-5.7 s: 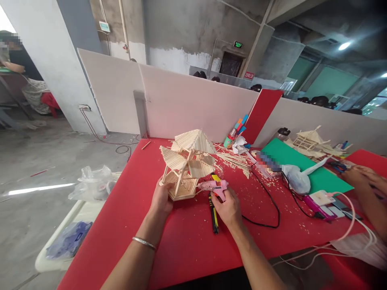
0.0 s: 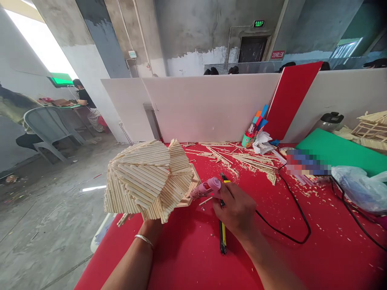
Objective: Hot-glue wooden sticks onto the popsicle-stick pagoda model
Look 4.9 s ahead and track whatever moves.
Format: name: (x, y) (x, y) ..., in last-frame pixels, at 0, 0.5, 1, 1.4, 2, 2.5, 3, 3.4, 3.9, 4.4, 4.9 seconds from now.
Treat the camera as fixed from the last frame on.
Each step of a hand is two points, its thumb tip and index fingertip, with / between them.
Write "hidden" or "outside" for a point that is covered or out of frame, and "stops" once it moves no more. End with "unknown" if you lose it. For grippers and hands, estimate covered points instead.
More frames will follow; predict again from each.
wooden stick pagoda model: hidden hidden (160, 169) (170, 162) (181, 162) (191, 164) (187, 164) (180, 163) (179, 161) (171, 162) (172, 162)
pink hot glue gun: (207, 188) (206, 188) (208, 188) (210, 186) (204, 189) (205, 190) (205, 192) (205, 189) (214, 182) (214, 183) (201, 192)
right hand: (221, 192)/(216, 182) (219, 193)/(214, 182) (218, 190)/(215, 181) (214, 189)/(216, 183) (209, 191)/(208, 183) (209, 191)/(210, 191) (209, 193)/(207, 187) (211, 193)/(208, 183) (213, 190)/(217, 185) (213, 190)/(216, 183) (212, 194)/(204, 186)

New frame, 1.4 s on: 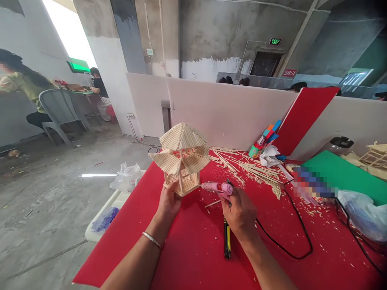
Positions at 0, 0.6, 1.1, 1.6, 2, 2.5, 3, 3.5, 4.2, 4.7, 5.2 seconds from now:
wooden stick pagoda model: (182, 160) (193, 161) (203, 165) (199, 164) (192, 162) (191, 161) (183, 161) (182, 161) (183, 160) (178, 159) (174, 162)
pink hot glue gun: (220, 188) (214, 191) (214, 192) (213, 194) (214, 191) (222, 186) (223, 187) (210, 193) (207, 198) (223, 187) (216, 193)
right hand: (223, 192)/(226, 187) (218, 194)/(218, 186) (218, 194)/(218, 194) (218, 196)/(216, 190) (219, 196)/(217, 186) (222, 193)/(225, 189) (222, 193)/(225, 187) (220, 197)/(214, 188) (209, 203)/(209, 193) (220, 196)/(222, 184) (214, 200)/(220, 190)

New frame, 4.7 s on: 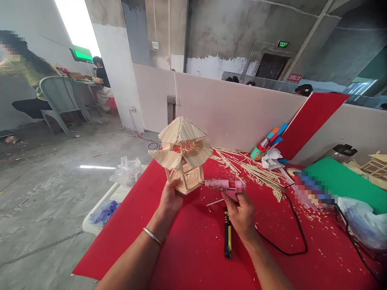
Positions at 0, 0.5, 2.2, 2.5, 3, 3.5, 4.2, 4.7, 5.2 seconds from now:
wooden stick pagoda model: (182, 155) (177, 158) (175, 164) (179, 160) (183, 158) (183, 158) (191, 158) (195, 157) (202, 164)
pink hot glue gun: (227, 186) (220, 192) (213, 198) (212, 198) (215, 195) (216, 194) (216, 192) (220, 187) (231, 185)
left hand: (182, 180)/(182, 170) (187, 181)/(188, 169) (183, 174)/(186, 167) (185, 174)/(185, 165) (188, 182)/(189, 171) (188, 182)/(190, 173) (190, 182)/(184, 169) (187, 182)/(185, 176) (191, 187)/(187, 177)
right hand: (223, 194)/(226, 183) (217, 199)/(225, 188) (220, 200)/(218, 190) (221, 200)/(219, 190) (223, 199)/(221, 190) (224, 198)/(222, 189) (225, 197)/(223, 189) (229, 193)/(227, 186) (236, 192)/(235, 189)

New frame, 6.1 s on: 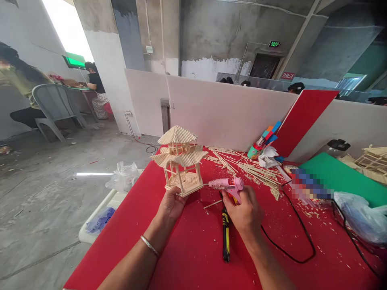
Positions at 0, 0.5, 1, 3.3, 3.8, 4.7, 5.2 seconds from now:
wooden stick pagoda model: (180, 160) (185, 161) (185, 161) hidden (188, 162) (188, 163) (193, 163)
pink hot glue gun: (229, 185) (225, 186) (224, 186) (228, 185) (227, 184) (236, 178) (235, 179)
right hand: (227, 190)/(234, 189) (232, 192)/(231, 187) (233, 193)/(230, 187) (222, 191)/(227, 188) (221, 190)/(226, 194) (230, 186)/(234, 187) (229, 188)/(233, 190)

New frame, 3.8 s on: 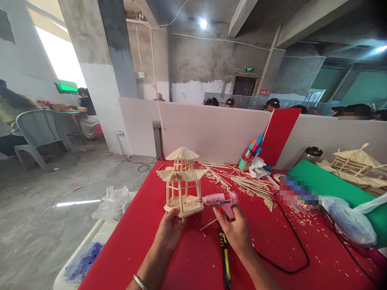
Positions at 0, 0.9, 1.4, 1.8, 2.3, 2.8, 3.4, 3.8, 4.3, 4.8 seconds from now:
pink hot glue gun: (222, 201) (230, 194) (229, 195) (223, 199) (223, 200) (221, 201) (224, 200) (227, 200) (225, 188) (218, 182)
left hand: (181, 208)/(179, 201) (182, 213)/(182, 200) (183, 211)/(183, 201) (184, 209)/(178, 197) (185, 208)/(178, 199) (180, 207)/(171, 199) (183, 208)/(180, 206) (184, 207)/(184, 206) (190, 211)/(189, 210) (190, 211)/(189, 210)
right hand: (216, 208)/(222, 212) (224, 203)/(229, 204) (224, 205)/(228, 207) (220, 208)/(223, 206) (219, 209)/(223, 207) (218, 211)/(221, 207) (220, 209)/(223, 206) (222, 209)/(226, 208) (226, 194)/(231, 190) (225, 190)/(224, 182)

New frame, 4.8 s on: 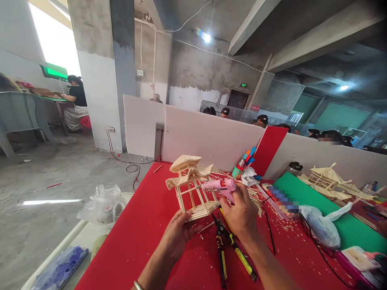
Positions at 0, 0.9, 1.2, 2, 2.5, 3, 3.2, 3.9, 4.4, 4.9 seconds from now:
pink hot glue gun: (221, 186) (221, 188) (221, 188) (222, 187) (222, 189) (222, 189) (223, 189) (224, 187) (216, 197) (204, 203)
right hand: (227, 194)/(227, 186) (229, 196)/(226, 187) (228, 196)/(226, 187) (230, 195)/(227, 187) (229, 196)/(228, 189) (228, 196)/(228, 190) (228, 196)/(228, 190) (220, 194)/(227, 189) (216, 205)/(218, 207) (215, 213)/(209, 206)

